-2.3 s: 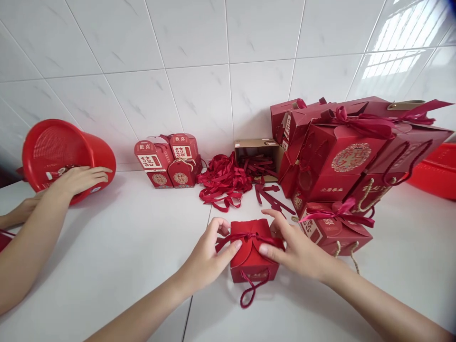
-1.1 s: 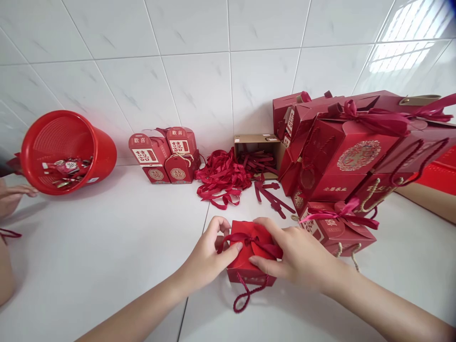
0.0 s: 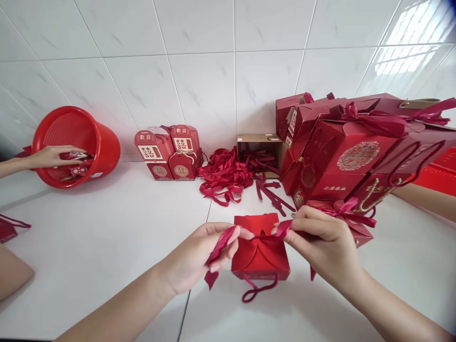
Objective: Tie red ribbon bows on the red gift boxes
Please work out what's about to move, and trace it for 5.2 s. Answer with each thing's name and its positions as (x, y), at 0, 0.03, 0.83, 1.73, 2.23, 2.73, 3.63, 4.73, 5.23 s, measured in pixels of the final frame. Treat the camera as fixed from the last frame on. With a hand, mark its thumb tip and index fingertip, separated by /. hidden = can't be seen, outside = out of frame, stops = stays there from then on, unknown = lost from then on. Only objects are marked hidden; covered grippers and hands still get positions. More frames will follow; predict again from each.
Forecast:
bright red gift box with cord handles: (259, 248) (261, 246) (247, 249) (246, 264) (244, 265) (250, 267) outside (393, 235) (393, 235)
red satin ribbon: (259, 237) (260, 237) (256, 249) (242, 252) (241, 256) (246, 254) outside (397, 218) (397, 218)
red satin ribbon: hidden hidden hidden hidden hidden hidden hidden (257, 229) (251, 242)
left hand: (242, 233)/(253, 244) (241, 229)/(253, 239) (243, 252)/(257, 265) (220, 246)/(225, 251) (227, 246)/(216, 258) (220, 244)/(217, 250) (234, 266)/(244, 233) (249, 251)/(250, 263) (209, 230)/(209, 224)
right hand: (282, 227)/(282, 242) (276, 228)/(278, 242) (265, 257)/(264, 259) (269, 257)/(272, 260) (272, 259)/(276, 261) (280, 264)/(284, 264) (451, 243)/(433, 204) (247, 219)/(234, 235) (254, 171)/(248, 183)

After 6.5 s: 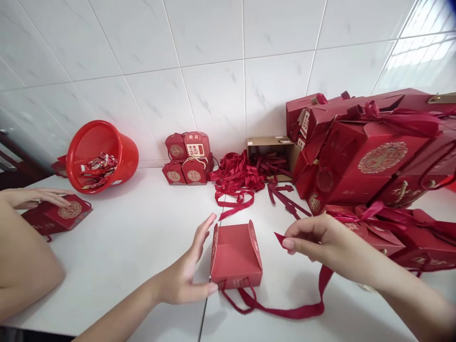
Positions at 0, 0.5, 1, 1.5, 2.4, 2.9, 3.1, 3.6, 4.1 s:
red gift box with gold characters: (236, 256) (252, 263) (256, 263) (259, 268) (253, 262) (250, 273) (251, 272) (257, 273) (248, 265)
red satin ribbon: (313, 304) (332, 310) (339, 309) (341, 313) (347, 235) (270, 287) (271, 286) (281, 280) (249, 244)
left hand: (220, 284)/(213, 219) (245, 259)/(263, 242) (259, 242)/(272, 245) (267, 245)/(277, 253) (226, 258)/(225, 247) (219, 250)/(215, 240) (220, 250)/(215, 240) (230, 240)/(230, 246) (212, 240)/(213, 243)
right hand: (283, 242)/(293, 256) (275, 244)/(277, 237) (284, 248)/(280, 238) (283, 247)/(276, 235) unknown

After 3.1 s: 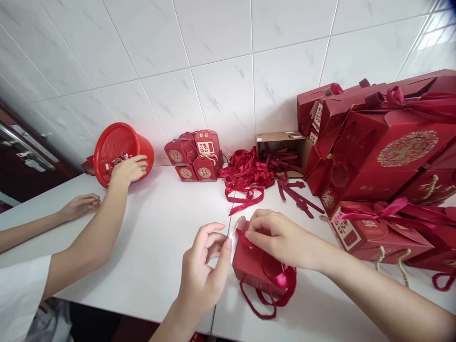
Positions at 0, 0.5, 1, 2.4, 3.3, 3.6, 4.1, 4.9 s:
red gift box with gold characters: (259, 261) (266, 263) (257, 256) (279, 267) (278, 267) (278, 274) (278, 293) (279, 287)
red satin ribbon: (279, 276) (290, 271) (258, 237) (266, 252) (271, 250) (274, 251) (305, 217) (284, 232)
left hand: (230, 240)/(225, 231) (240, 232)/(239, 237) (223, 231)/(223, 235) (239, 287)/(241, 291) (200, 244)/(209, 239) (205, 215)/(212, 208) (237, 179)/(250, 181) (279, 226)/(275, 246)
right hand: (250, 235)/(259, 250) (247, 233)/(251, 245) (292, 260)/(291, 250) (326, 275)/(326, 279) (354, 233)/(354, 228) (361, 206)/(360, 194) (337, 162)/(331, 161) (299, 224)/(284, 229)

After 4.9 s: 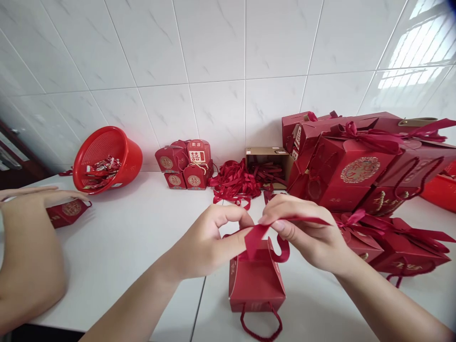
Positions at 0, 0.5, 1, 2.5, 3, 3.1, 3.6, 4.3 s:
red gift box with gold characters: (255, 278) (255, 276) (253, 273) (262, 278) (266, 279) (267, 280) (264, 278) (250, 278)
red satin ribbon: (262, 234) (258, 217) (252, 259) (257, 265) (264, 255) (268, 254) (262, 259) (255, 263)
left hand: (259, 229)/(255, 247) (230, 247)/(239, 232) (168, 289)/(171, 275) (231, 290)/(240, 303) (249, 262)/(271, 249) (249, 262)/(275, 253) (232, 255)/(242, 260) (226, 250)/(225, 254)
right hand: (274, 226)/(261, 229) (299, 224)/(283, 212) (338, 274)/(350, 290) (294, 252)/(294, 263) (260, 264)/(263, 266) (268, 266)/(269, 268) (285, 270)/(292, 270) (295, 286)/(301, 283)

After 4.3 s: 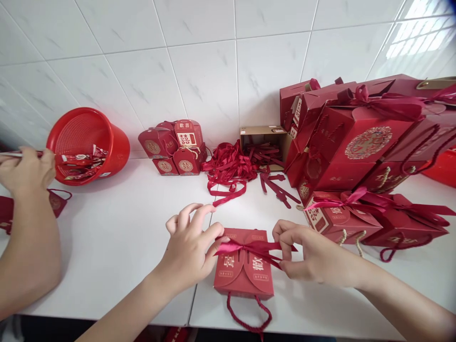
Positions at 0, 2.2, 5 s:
red gift box with gold characters: (244, 263) (355, 186) (355, 186)
red satin ribbon: (248, 248) (358, 165) (358, 165)
red gift box with gold emblem: (157, 143) (157, 143) (243, 220)
left hand: (218, 237)/(217, 241) (242, 271)/(246, 263) (246, 213)/(244, 196)
right hand: (290, 268)/(296, 266) (380, 208)/(402, 149) (282, 188)/(285, 200)

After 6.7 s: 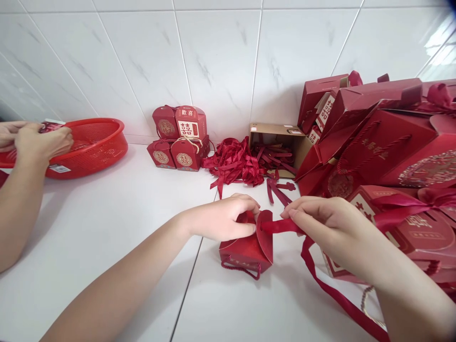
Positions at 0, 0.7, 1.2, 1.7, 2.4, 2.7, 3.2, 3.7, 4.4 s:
red gift box with gold emblem: (247, 243) (250, 237) (248, 239) (261, 248) (273, 263) (272, 262) (276, 259) (271, 256) (260, 291)
red satin ribbon: (289, 227) (347, 296) (324, 233) (301, 253) (283, 262) (284, 265) (261, 238) (279, 239) (276, 281)
left hand: (255, 228)/(260, 226) (249, 206)/(254, 211) (236, 231)/(232, 227) (248, 215)/(254, 191) (249, 238)/(260, 208) (249, 222)/(249, 231) (212, 184)/(210, 191) (257, 231)/(253, 223) (230, 258)/(218, 268)
right hand: (293, 212)/(297, 237) (272, 224)/(259, 194) (345, 225)/(333, 219) (312, 222)/(301, 203) (261, 233)/(258, 225) (261, 231)/(259, 223) (270, 219)/(268, 215) (297, 264)/(305, 264) (323, 282)/(327, 283)

